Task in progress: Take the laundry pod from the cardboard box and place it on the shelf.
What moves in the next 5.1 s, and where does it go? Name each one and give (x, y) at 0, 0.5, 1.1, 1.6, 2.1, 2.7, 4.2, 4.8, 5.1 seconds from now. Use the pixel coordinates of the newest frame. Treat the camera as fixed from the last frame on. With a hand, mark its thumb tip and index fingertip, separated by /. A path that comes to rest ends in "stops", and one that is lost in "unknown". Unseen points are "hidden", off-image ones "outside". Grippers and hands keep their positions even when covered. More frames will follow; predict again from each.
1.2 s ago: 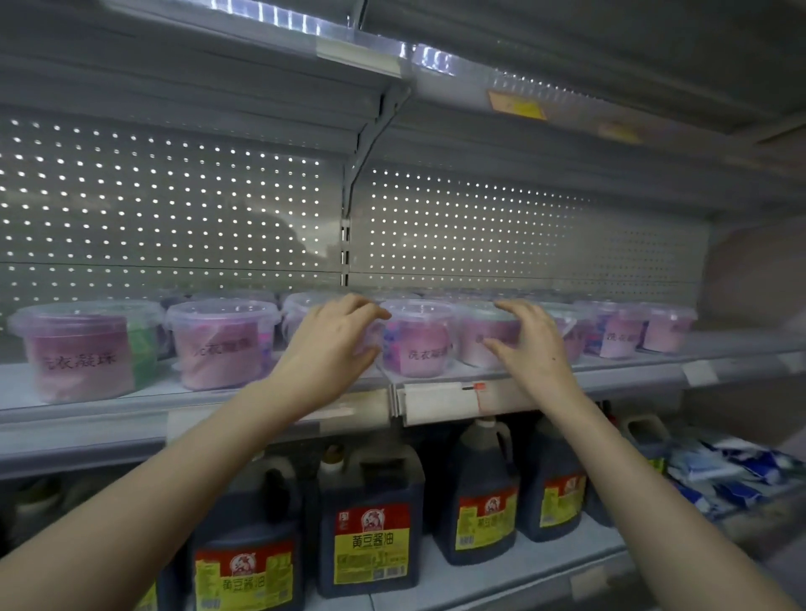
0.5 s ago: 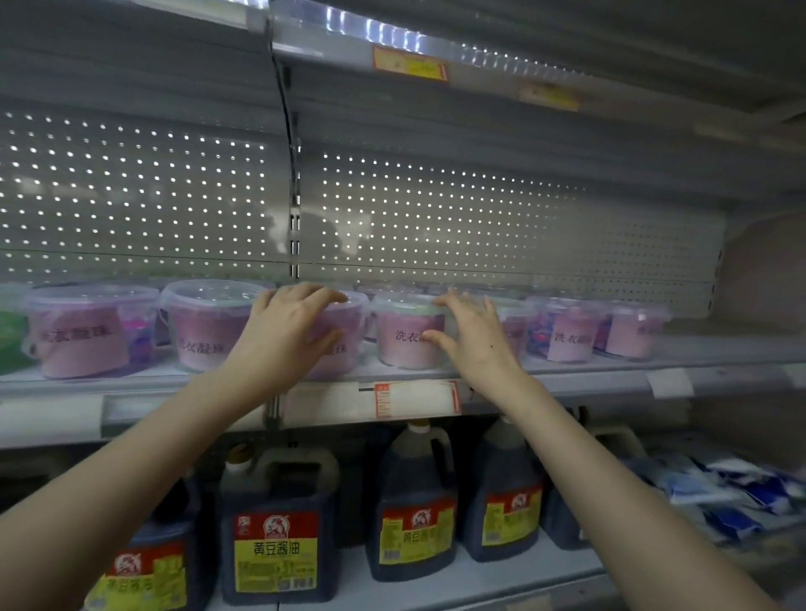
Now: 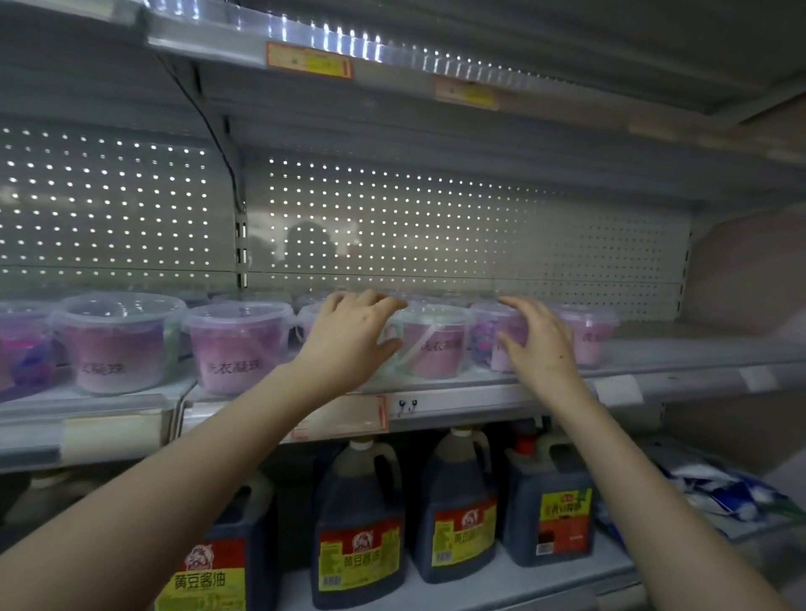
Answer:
left hand: (402, 329)/(407, 292) (430, 326)/(434, 303) (486, 331)/(481, 297) (505, 321)/(511, 298) (489, 323)/(496, 290) (269, 336)/(276, 301) outside outside outside
right hand: (496, 335)/(498, 296) (520, 332)/(514, 307) (577, 327)/(586, 296) (583, 330)/(589, 309) (592, 346)/(602, 306) (406, 350)/(403, 313) (53, 337)/(57, 288) (81, 349)/(79, 309) outside/(0, 285)

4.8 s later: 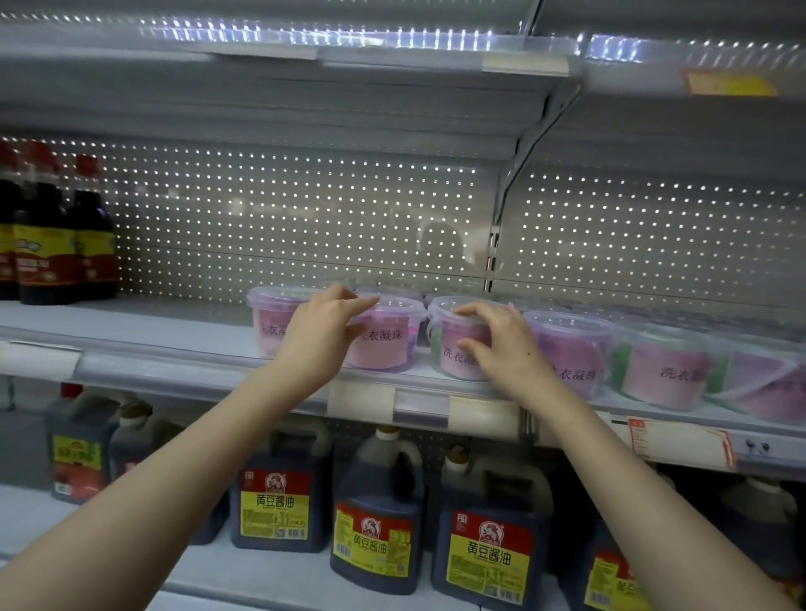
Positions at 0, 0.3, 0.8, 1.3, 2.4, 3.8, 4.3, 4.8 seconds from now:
clear tub of pink and green laundry pods: (285, 321) (300, 323) (312, 326) (306, 325) (288, 323) stops
clear tub of pink and purple laundry pods: (383, 331) (383, 331) (374, 330) (372, 330) (361, 321) (372, 331) stops
left hand: (364, 319)/(375, 288) (281, 296)/(295, 260) (283, 323)/(274, 289) (284, 323)/(257, 271) (284, 273)/(296, 296) (278, 272)/(302, 300) (267, 288)/(289, 282) (282, 308)/(263, 271)
right hand: (455, 341)/(453, 309) (414, 327)/(420, 286) (366, 324)/(362, 292) (360, 320)/(360, 295) (275, 317)/(294, 284) (336, 330)/(362, 286) (355, 333)/(374, 294) (355, 347)/(381, 290)

